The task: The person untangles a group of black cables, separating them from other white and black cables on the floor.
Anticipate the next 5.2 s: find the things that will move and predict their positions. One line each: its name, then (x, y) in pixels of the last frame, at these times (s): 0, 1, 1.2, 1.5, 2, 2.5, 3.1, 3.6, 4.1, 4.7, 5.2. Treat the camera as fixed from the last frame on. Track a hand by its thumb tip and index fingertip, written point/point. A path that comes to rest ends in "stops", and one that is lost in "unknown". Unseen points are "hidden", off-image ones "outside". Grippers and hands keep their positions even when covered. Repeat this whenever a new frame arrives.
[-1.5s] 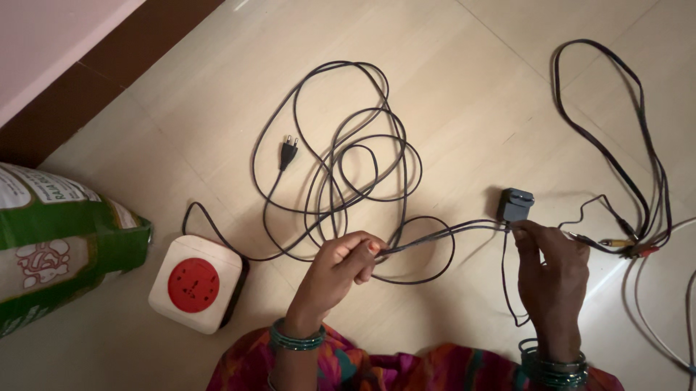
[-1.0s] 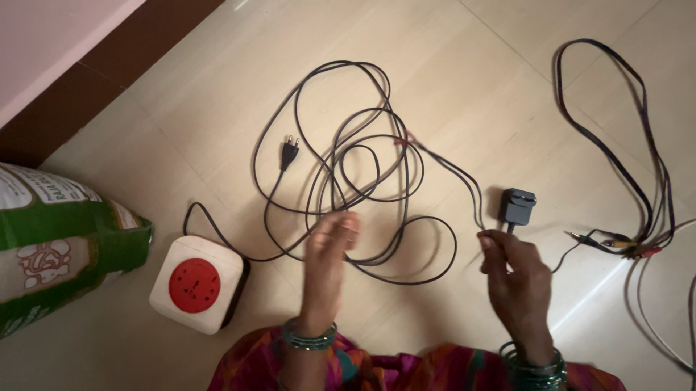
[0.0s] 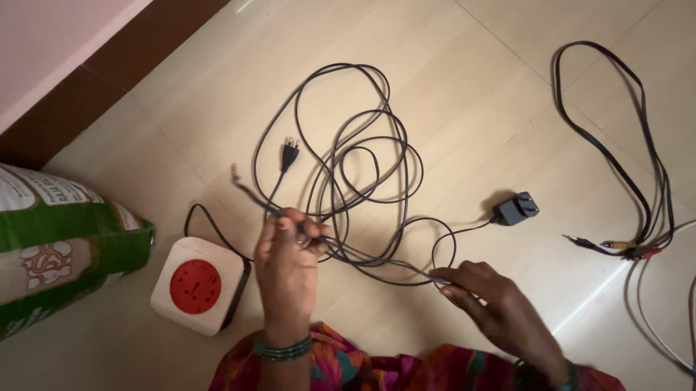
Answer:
black power adapter with thin cord: (515, 209) (519, 207) (518, 206) (519, 202) (519, 200) (522, 199) (519, 194) (505, 194) (519, 196) (501, 212) (493, 219)
left hand: (282, 222)/(298, 222) (408, 254)/(424, 249) (372, 235)/(387, 227) (285, 219)/(294, 205) (375, 260)/(372, 261) (365, 241)/(361, 225) (400, 247)/(404, 229) (429, 252)/(433, 248) (390, 224)/(401, 230) (393, 236)/(404, 241) (381, 226)/(387, 228)
right hand: (444, 294)/(435, 272) (444, 290)/(436, 277) (428, 311)/(415, 300) (489, 275)/(484, 268) (477, 271)/(476, 269) (493, 247)/(493, 239) (460, 255)/(461, 257) (424, 268)/(426, 262) (508, 226)/(527, 199) (503, 220)/(512, 206) (500, 225)/(513, 217)

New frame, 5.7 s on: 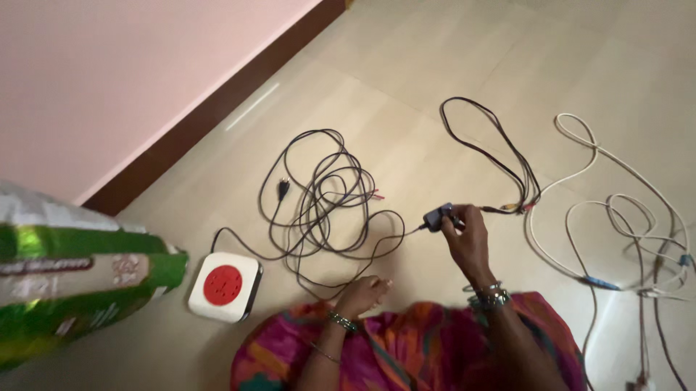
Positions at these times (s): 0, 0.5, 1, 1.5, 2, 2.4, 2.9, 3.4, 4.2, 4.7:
black power adapter with thin cord: (438, 217) (428, 284) (404, 333) (393, 255) (393, 191) (402, 191) (398, 199) (394, 190) (405, 198) (381, 207)
left hand: (388, 283)/(379, 295) (377, 302)/(367, 275) (389, 304)/(380, 300) (377, 224)/(389, 212) (389, 198)/(399, 192) (380, 202)/(391, 217) (384, 203)/(417, 212) (387, 199)/(409, 201) (402, 206)/(418, 207) (376, 216)/(380, 216)
right hand: (443, 219)/(454, 214) (435, 249)/(442, 240) (417, 267)/(422, 254) (411, 249)/(411, 223) (402, 219)/(407, 191) (418, 219)/(425, 191) (426, 206)/(415, 192) (408, 207)/(406, 183) (419, 206)/(413, 192) (476, 189)/(476, 185)

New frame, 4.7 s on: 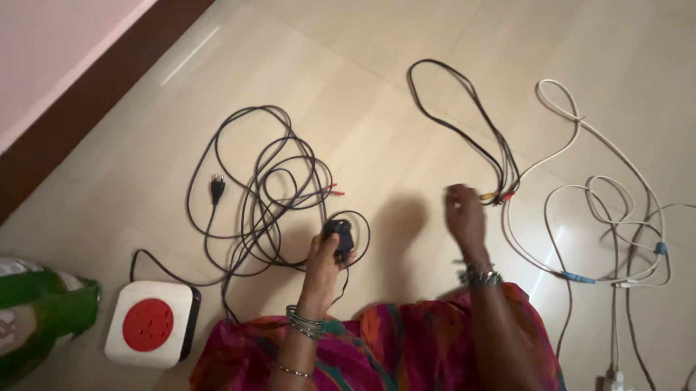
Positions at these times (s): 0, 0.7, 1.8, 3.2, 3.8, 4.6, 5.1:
black power adapter with thin cord: (338, 237) (337, 237) hidden (318, 268) stops
black AV cable with red, yellow and white plugs: (476, 126) (462, 145) (356, 168) (380, 161) (399, 181) (401, 198) (398, 205)
left hand: (334, 235)/(339, 231) (339, 249)/(329, 234) (357, 242)/(362, 232) (378, 248)/(374, 237) (324, 230)/(333, 228) (320, 227)/(326, 228) (323, 233)/(339, 232)
right hand: (448, 192)/(448, 187) (457, 219)/(469, 207) (372, 269)/(362, 253) (405, 239)/(394, 237) (374, 269)/(365, 263) (377, 270)/(372, 262) (384, 261)/(379, 272)

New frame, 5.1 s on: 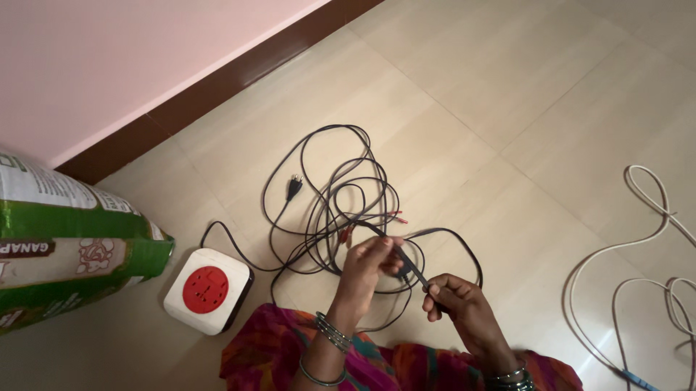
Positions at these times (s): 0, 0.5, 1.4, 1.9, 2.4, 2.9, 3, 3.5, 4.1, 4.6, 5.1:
black AV cable with red, yellow and white plugs: (457, 237) (459, 236) (464, 239) (463, 238) (465, 235) (480, 227) stops
left hand: (388, 241)/(401, 245) (402, 252)/(407, 250) (368, 235)/(376, 235) (357, 230)/(363, 231) (373, 236)/(377, 237) (411, 256)/(417, 258) (402, 250)/(411, 249) (395, 243)/(402, 238) (402, 247)/(390, 243) (395, 247)/(387, 226) (387, 249)/(383, 242)
right hand: (434, 284)/(427, 293) (433, 285)/(425, 292) (435, 292)/(431, 299) (437, 298)/(433, 306) (431, 307)/(426, 307) (424, 282)/(419, 287) (422, 286)/(419, 292) (420, 288)/(417, 296) (420, 291)/(417, 299) (424, 289)/(418, 292) (433, 280)/(423, 275)

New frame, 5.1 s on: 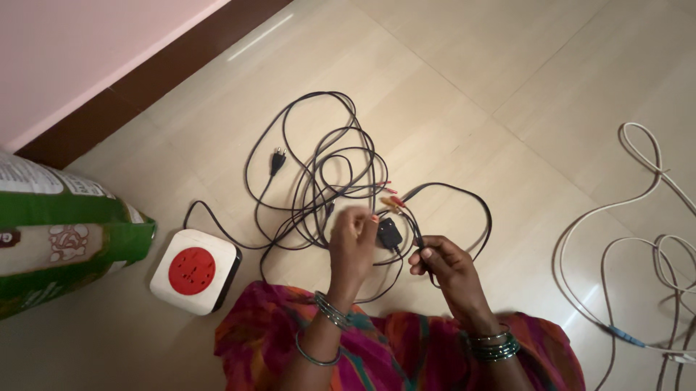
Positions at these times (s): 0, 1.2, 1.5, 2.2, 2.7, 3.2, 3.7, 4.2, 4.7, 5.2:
left hand: (376, 220)/(372, 213) (394, 223)/(395, 228) (374, 211)/(386, 208) (391, 226)/(388, 204) (382, 218)/(389, 213) (378, 213)/(382, 213) (373, 208)/(377, 204) (371, 213)/(367, 206) (378, 220)/(377, 215) (372, 221)/(374, 216)
right hand: (424, 250)/(414, 245) (415, 258)/(409, 258) (416, 258)/(410, 258) (416, 260)/(409, 257) (419, 258)/(412, 258) (420, 258)/(411, 259) (417, 261)/(410, 263) (417, 260)/(412, 265) (425, 259)/(422, 265) (438, 254)/(432, 257)

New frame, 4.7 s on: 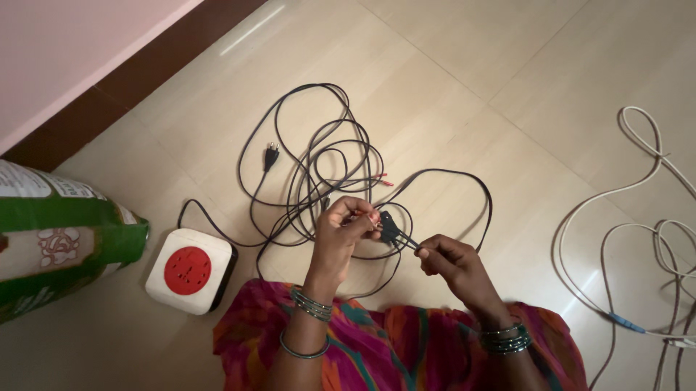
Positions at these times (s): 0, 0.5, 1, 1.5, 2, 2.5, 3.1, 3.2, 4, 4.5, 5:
black AV cable with red, yellow and white plugs: (471, 176) (472, 175) (476, 171) (476, 141) (479, 140) (473, 145) (430, 136) (435, 141) (424, 158) (356, 155) (357, 158)
left hand: (373, 214)/(372, 209) (367, 215)/(369, 210) (415, 245)/(418, 241) (414, 239)/(421, 244) (419, 245)/(426, 252) (404, 229)/(408, 225) (397, 227)/(404, 229) (402, 230)/(408, 234) (401, 229)/(404, 228) (380, 214)/(381, 210) (381, 216)/(381, 213)
right hand: (423, 251)/(419, 258) (435, 246)/(429, 249) (425, 252)/(422, 250) (439, 237)/(425, 234) (435, 234)/(427, 235) (409, 256)/(407, 257) (416, 249)/(408, 244) (428, 240)/(419, 233) (424, 242)/(404, 247) (419, 252)/(414, 249) (420, 250)/(417, 245)

